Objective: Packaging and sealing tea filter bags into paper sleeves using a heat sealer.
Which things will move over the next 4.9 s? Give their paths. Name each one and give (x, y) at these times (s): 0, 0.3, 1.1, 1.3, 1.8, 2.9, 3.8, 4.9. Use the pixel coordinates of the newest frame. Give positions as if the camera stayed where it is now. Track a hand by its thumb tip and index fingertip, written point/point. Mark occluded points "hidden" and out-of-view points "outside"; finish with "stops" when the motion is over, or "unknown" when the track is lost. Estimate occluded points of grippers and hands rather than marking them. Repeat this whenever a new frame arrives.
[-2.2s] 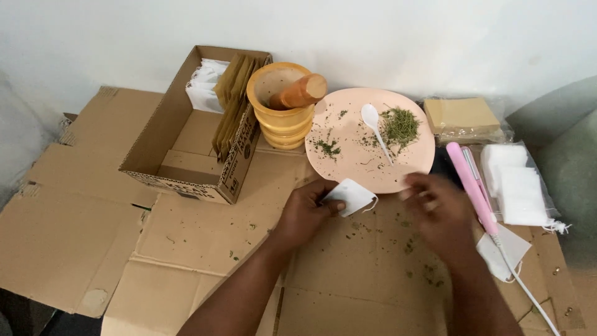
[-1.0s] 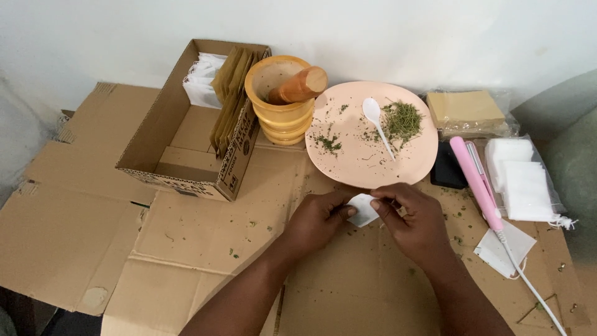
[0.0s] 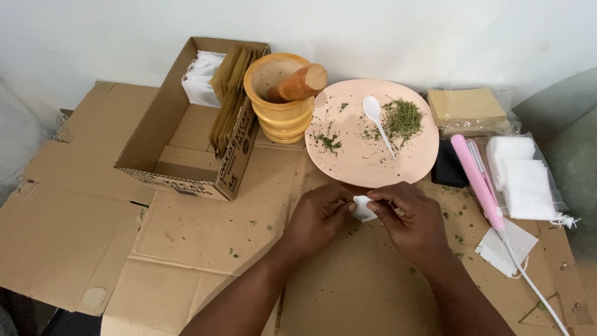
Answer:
white tea filter bag filled with herbs: (364, 209) (365, 215) (356, 207) (357, 205) (351, 198) (348, 197) (350, 203) (351, 202)
pink flat-iron heat sealer: (478, 181) (478, 181) (478, 181) (478, 181) (480, 182) (396, 195) (382, 196) (381, 194)
left hand: (354, 202)/(358, 200) (358, 213)/(362, 201) (352, 196)/(355, 197) (350, 197)/(353, 199) (341, 192)/(343, 193) stops
right hand: (372, 201)/(370, 194) (376, 200)/(376, 192) (377, 197)/(378, 186) (380, 196)/(381, 186) (474, 196)/(484, 176) (391, 198)/(392, 176) (382, 203)/(378, 187) (382, 200)/(379, 185)

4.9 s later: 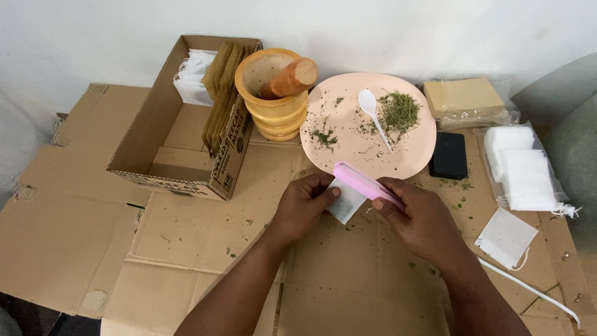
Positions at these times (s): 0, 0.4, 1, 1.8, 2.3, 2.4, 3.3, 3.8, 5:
pink flat-iron heat sealer: (376, 189) (376, 191) (376, 190) (370, 196) stops
left hand: (340, 188)/(340, 188) (340, 188)/(341, 188) (339, 188)/(341, 184) (336, 185)/(339, 170) stops

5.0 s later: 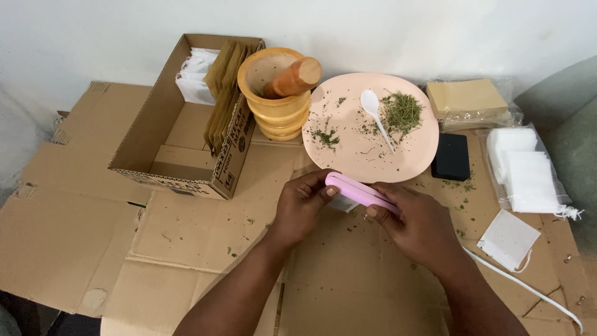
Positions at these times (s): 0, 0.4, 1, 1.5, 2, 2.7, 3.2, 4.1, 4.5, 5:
left hand: (338, 185)/(342, 171) (336, 186)/(340, 171) (337, 185)/(341, 170) (336, 186)/(340, 172) (337, 185)/(341, 170) (336, 185)/(341, 171) (337, 185)/(341, 172) (343, 194)/(342, 177) (342, 200)/(340, 187) (339, 202)/(340, 190)
right hand: (373, 204)/(372, 184) (373, 205)/(371, 184) (371, 203)/(371, 185) (372, 202)/(370, 183) (373, 204)/(372, 184) (373, 202)/(372, 183) (372, 203)/(371, 184) (378, 199)/(379, 182) (379, 198)/(380, 180) (381, 195)/(380, 179)

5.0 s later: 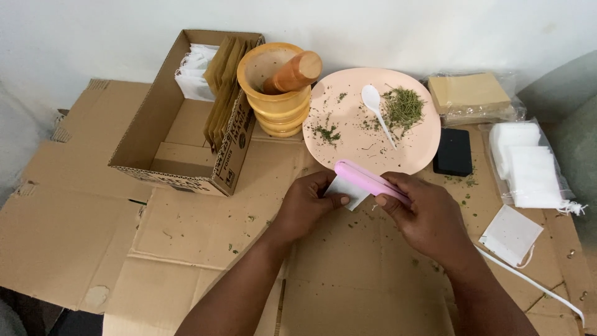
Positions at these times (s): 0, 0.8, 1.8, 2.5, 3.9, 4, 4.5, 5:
white tea filter bag filled with herbs: (349, 190) (347, 190) (346, 181) (342, 178) (350, 187) (348, 187) (348, 183) (347, 182)
pink flat-iron heat sealer: (380, 188) (381, 187) (486, 165) (477, 167) (488, 172) stops
left hand: (340, 199)/(341, 186) (340, 198)/(339, 186) (343, 192)/(342, 183) (338, 187)/(339, 182) (332, 185)/(335, 181) (331, 184)/(335, 181) (331, 182)/(330, 176) (328, 174)/(328, 169)
right hand: (382, 191)/(381, 175) (379, 196)/(380, 177) (477, 168)/(496, 162) (456, 167)/(481, 146) (371, 184)/(366, 182) (369, 184)/(365, 177) (374, 189)/(371, 176) (377, 188)/(372, 176)

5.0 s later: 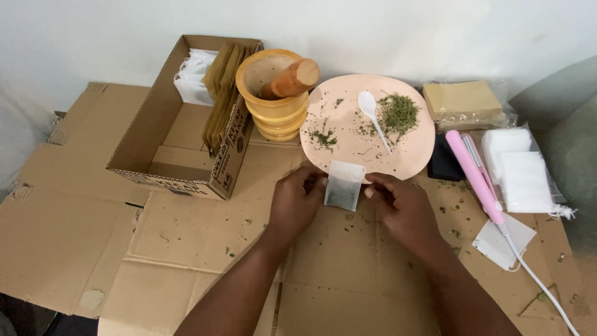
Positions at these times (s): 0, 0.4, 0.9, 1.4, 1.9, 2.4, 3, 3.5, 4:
brown kraft paper sleeve: (462, 97) (462, 97) (462, 97) (462, 97) (470, 89) (472, 89) (444, 91) (426, 101) (455, 79)
right hand: (372, 191)/(368, 180) (395, 177)/(398, 164) (421, 127)/(426, 113) (425, 110)/(433, 107) (432, 103)/(437, 109) (438, 109)/(436, 105) (415, 104)/(414, 106) (425, 118)/(421, 110) (484, 92)/(472, 78)

